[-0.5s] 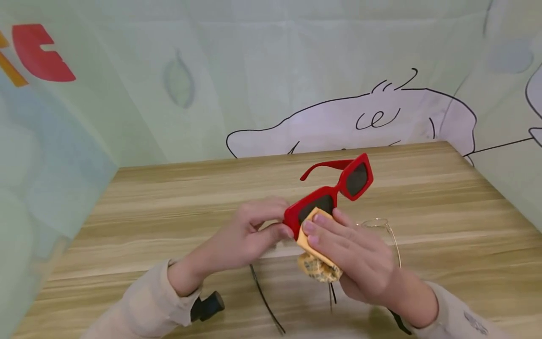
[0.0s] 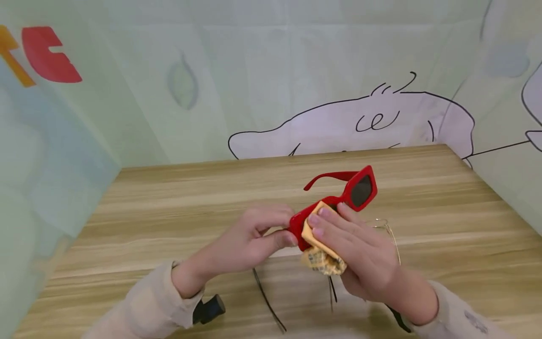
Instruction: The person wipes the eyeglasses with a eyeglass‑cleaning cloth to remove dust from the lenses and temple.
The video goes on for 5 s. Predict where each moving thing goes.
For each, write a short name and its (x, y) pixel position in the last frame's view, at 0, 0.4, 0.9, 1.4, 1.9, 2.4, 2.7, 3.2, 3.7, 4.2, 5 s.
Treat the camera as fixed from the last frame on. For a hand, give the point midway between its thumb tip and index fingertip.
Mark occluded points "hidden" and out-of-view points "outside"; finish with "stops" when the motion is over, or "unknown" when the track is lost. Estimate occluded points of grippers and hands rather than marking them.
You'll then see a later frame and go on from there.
red sunglasses: (340, 200) (335, 196) (344, 205) (342, 199) (342, 208) (340, 196) (336, 203) (341, 197) (326, 202) (325, 206) (325, 210)
orange cleaning cloth: (322, 241) (323, 251) (325, 236) (321, 256) (337, 234) (323, 255) (339, 235) (323, 239) (334, 233) (359, 209) (359, 217)
left hand: (293, 242) (288, 238) (299, 245) (294, 238) (293, 242) (293, 235) (290, 236) (296, 234) (275, 235) (272, 240) (272, 244)
right hand: (306, 241) (309, 250) (308, 235) (305, 256) (317, 235) (305, 255) (320, 234) (306, 241) (319, 231) (349, 208) (349, 214)

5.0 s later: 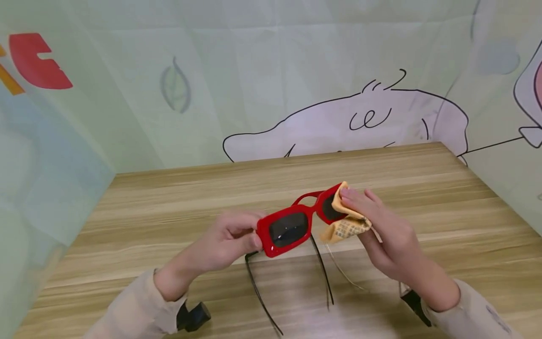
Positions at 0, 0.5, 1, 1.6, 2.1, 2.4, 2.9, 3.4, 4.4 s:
red sunglasses: (313, 209) (311, 207) (318, 210) (317, 219) (320, 217) (318, 219) (315, 212) (315, 214) (325, 204)
orange cleaning cloth: (346, 216) (336, 232) (342, 222) (353, 225) (338, 248) (355, 231) (338, 241) (340, 228) (338, 210)
left hand: (259, 245) (262, 242) (267, 245) (264, 253) (268, 252) (264, 253) (264, 247) (263, 249) (272, 233)
right hand: (337, 213) (326, 230) (332, 224) (344, 223) (329, 247) (345, 232) (330, 241) (331, 228) (330, 206)

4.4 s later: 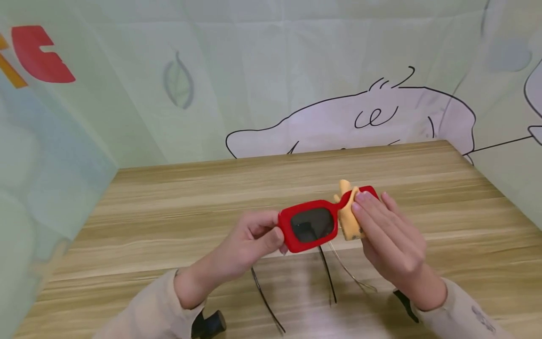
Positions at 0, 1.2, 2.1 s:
red sunglasses: (337, 207) (315, 245) (296, 241)
orange cleaning cloth: (350, 213) (342, 253) (341, 217)
left hand: (282, 236) (274, 237) (247, 194)
right hand: (341, 209) (318, 240) (333, 207)

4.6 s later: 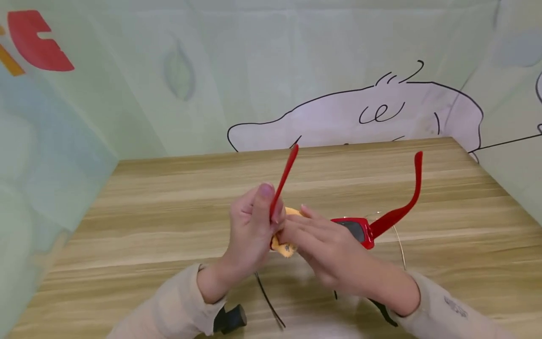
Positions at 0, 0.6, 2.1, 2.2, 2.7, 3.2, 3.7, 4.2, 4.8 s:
orange cleaning cloth: (285, 234) (287, 230) (299, 243) (297, 239) (288, 237) (299, 242) (285, 247) (300, 232) (283, 246)
right hand: (274, 241) (277, 238) (290, 248) (290, 245) (277, 240) (295, 247) (277, 249) (296, 235) (278, 246)

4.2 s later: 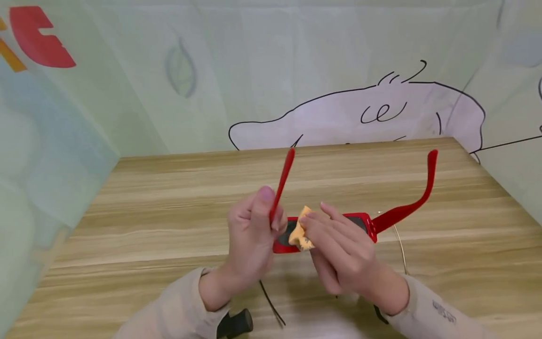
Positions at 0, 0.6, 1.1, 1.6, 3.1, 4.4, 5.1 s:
red sunglasses: (324, 231) (322, 231) (317, 224) (306, 223) (302, 233) (300, 226) (294, 231)
orange cleaning cloth: (302, 231) (286, 245) (310, 244) (325, 210) (322, 233) (317, 221) (317, 236)
left hand: (266, 209) (268, 211) (260, 205) (251, 198) (239, 207) (243, 207) (229, 209)
right hand: (299, 234) (281, 245) (307, 244) (312, 216) (312, 243) (308, 228) (308, 246)

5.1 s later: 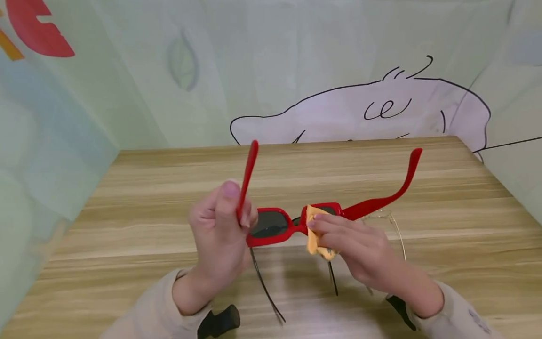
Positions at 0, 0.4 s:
orange cleaning cloth: (320, 233) (323, 213)
right hand: (310, 243) (317, 219)

